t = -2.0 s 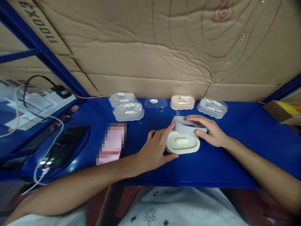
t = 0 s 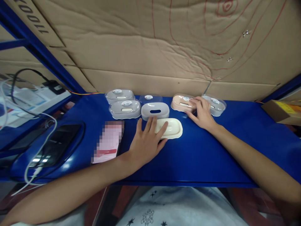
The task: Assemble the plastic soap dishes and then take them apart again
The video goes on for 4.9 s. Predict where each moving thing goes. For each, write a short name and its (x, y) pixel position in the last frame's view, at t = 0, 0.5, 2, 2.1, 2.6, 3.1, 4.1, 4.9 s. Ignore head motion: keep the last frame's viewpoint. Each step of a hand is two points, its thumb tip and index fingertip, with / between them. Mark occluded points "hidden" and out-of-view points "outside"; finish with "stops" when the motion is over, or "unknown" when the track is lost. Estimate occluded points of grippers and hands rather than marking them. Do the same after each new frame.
cream soap dish base: (168, 129) (168, 129) (159, 133) stops
peach slotted soap dish insert: (183, 104) (189, 116) (188, 183) (187, 181) (188, 176) (188, 165) (192, 116) (183, 114)
clear soap dish lid: (185, 100) (192, 112) (190, 110) (190, 110) (177, 101) stops
left hand: (164, 138)/(167, 125) (165, 140)/(171, 129) (182, 207)/(196, 172) (182, 203)/(194, 172) (181, 199)/(194, 171) (182, 195)/(188, 145) (182, 180)/(180, 129) (184, 181)/(185, 142)
right hand: (187, 112)/(188, 101) (189, 123)/(194, 111) (193, 118)/(192, 109) (195, 117)/(195, 109) (192, 119)/(189, 112) (192, 118)/(186, 109) (198, 126)/(192, 115) (193, 127)/(186, 110)

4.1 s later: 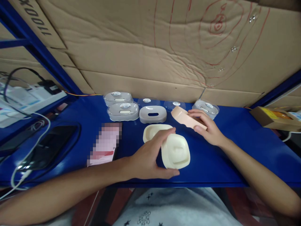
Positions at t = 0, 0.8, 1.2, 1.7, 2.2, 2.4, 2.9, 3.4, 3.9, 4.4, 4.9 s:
peach slotted soap dish insert: (188, 119) (180, 118) stops
cream soap dish base: (176, 152) (179, 156) (179, 140) (187, 128) (185, 133) (182, 131) (184, 131) (186, 131) (186, 134) stops
gray slotted soap dish insert: (206, 110) (206, 110) (206, 110) (206, 110) (206, 110) (206, 110) (206, 110) (206, 110) (206, 110) (203, 109) (199, 111)
left hand: (179, 180)/(177, 131) (180, 181)/(182, 143) (174, 156)/(172, 126) (170, 157)/(174, 140) (163, 145)/(167, 138) (164, 144)/(166, 136) (164, 144)/(167, 137) (163, 144)/(165, 139) (163, 145)/(165, 139) (164, 146)/(168, 139) (171, 156)/(179, 148)
right hand: (193, 128)/(188, 118) (189, 130)/(182, 114) (186, 147)/(177, 130) (196, 138)/(186, 125) (195, 143)/(183, 130) (185, 146)/(179, 126) (186, 145)/(179, 124) (191, 143)/(180, 126) (188, 146)/(178, 133) (200, 115)/(206, 104) (203, 108)/(211, 103)

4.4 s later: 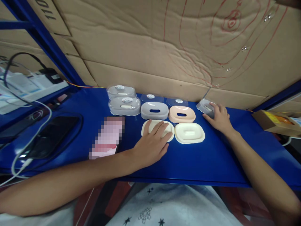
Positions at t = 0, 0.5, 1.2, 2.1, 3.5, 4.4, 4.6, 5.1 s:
gray slotted soap dish insert: (206, 109) (202, 110) (201, 109) (176, 139) hidden (190, 139) (210, 115) (203, 118)
cream soap dish base: hidden hidden hidden hidden hidden (184, 153) (189, 154) (197, 172)
clear soap dish lid: (209, 105) (213, 103) (204, 107) (195, 136) (198, 103) stops
left hand: (167, 143)/(171, 137) (175, 153)/(183, 146) (175, 158)/(184, 155) (175, 148)/(170, 117) unknown
right hand: (203, 114)/(209, 104) (207, 108)/(215, 103) (197, 116)/(204, 106) (204, 161)/(193, 129) (204, 113)/(202, 107) (203, 152)/(187, 125) (212, 122)/(208, 107) (204, 128)/(198, 117)

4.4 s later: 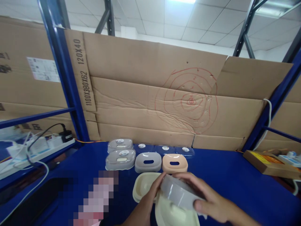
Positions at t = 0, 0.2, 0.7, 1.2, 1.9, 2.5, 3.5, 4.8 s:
gray slotted soap dish insert: (148, 162) (148, 162) (148, 162) (148, 162) (148, 162) (148, 162) (148, 160) (167, 163)
clear soap dish lid: (144, 148) (144, 148) (144, 148) (144, 148) (144, 148) (144, 148) (147, 148) (158, 150)
peach slotted soap dish insert: (175, 163) (175, 163) (175, 163) (175, 163) (175, 163) (175, 163) (175, 163) (193, 165)
cream soap dish base: (182, 186) (182, 186) (182, 186) (182, 186) (182, 186) (182, 186) (177, 185) (195, 189)
clear soap dish lid: (165, 150) (165, 150) (165, 150) (165, 150) (165, 150) (165, 150) (165, 150) (180, 152)
gray slotted soap dish insert: (181, 193) (198, 161) (197, 165) (192, 164) (194, 164) (194, 164) (194, 164) (216, 165)
cream soap dish base: (176, 213) (183, 216) outside (187, 222) (217, 182) (205, 186) (211, 186) (228, 190)
clear soap dish lid: (185, 151) (185, 151) (185, 151) (185, 151) (185, 151) (185, 151) (185, 151) (199, 154)
left hand: outside/(164, 174) outside/(173, 187) outside outside/(178, 205) outside/(176, 197) (167, 209)/(167, 185) (154, 162)/(150, 150) (164, 156)/(157, 149)
right hand: (193, 210)/(177, 176) (200, 170)/(194, 154) (200, 177)/(192, 163) (192, 169)/(185, 158) (221, 199)/(207, 179) (206, 202)/(195, 187) (186, 197)/(177, 182) (186, 196)/(179, 183)

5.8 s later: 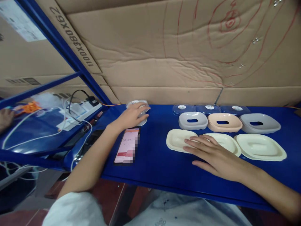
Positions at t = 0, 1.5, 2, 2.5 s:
cream soap dish base: (182, 141) (197, 141) stops
clear soap dish lid: (184, 109) (191, 108) stops
left hand: (150, 114)/(151, 108) (186, 117)/(185, 109) (137, 121)/(135, 107) (140, 119)/(138, 107)
right hand: (195, 160)/(184, 148) (198, 151)/(190, 142) (198, 153)/(190, 143) (200, 152)/(192, 144)

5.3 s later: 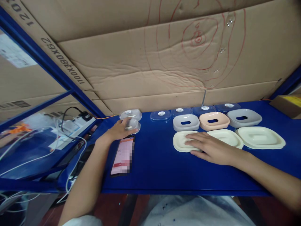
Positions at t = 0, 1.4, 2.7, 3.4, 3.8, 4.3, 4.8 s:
gray slotted soap dish insert: (130, 127) (130, 122) (154, 138) (157, 141) (155, 147) (156, 149) (153, 130)
cream soap dish base: hidden (141, 127) (166, 136) (168, 138) (168, 144) (161, 150) (161, 150)
left hand: (138, 130)/(131, 119) (138, 123)/(129, 121) (157, 148)/(157, 130) (160, 153)/(163, 132) (155, 162)/(163, 139) (156, 163)/(165, 140) (158, 132)/(153, 120)

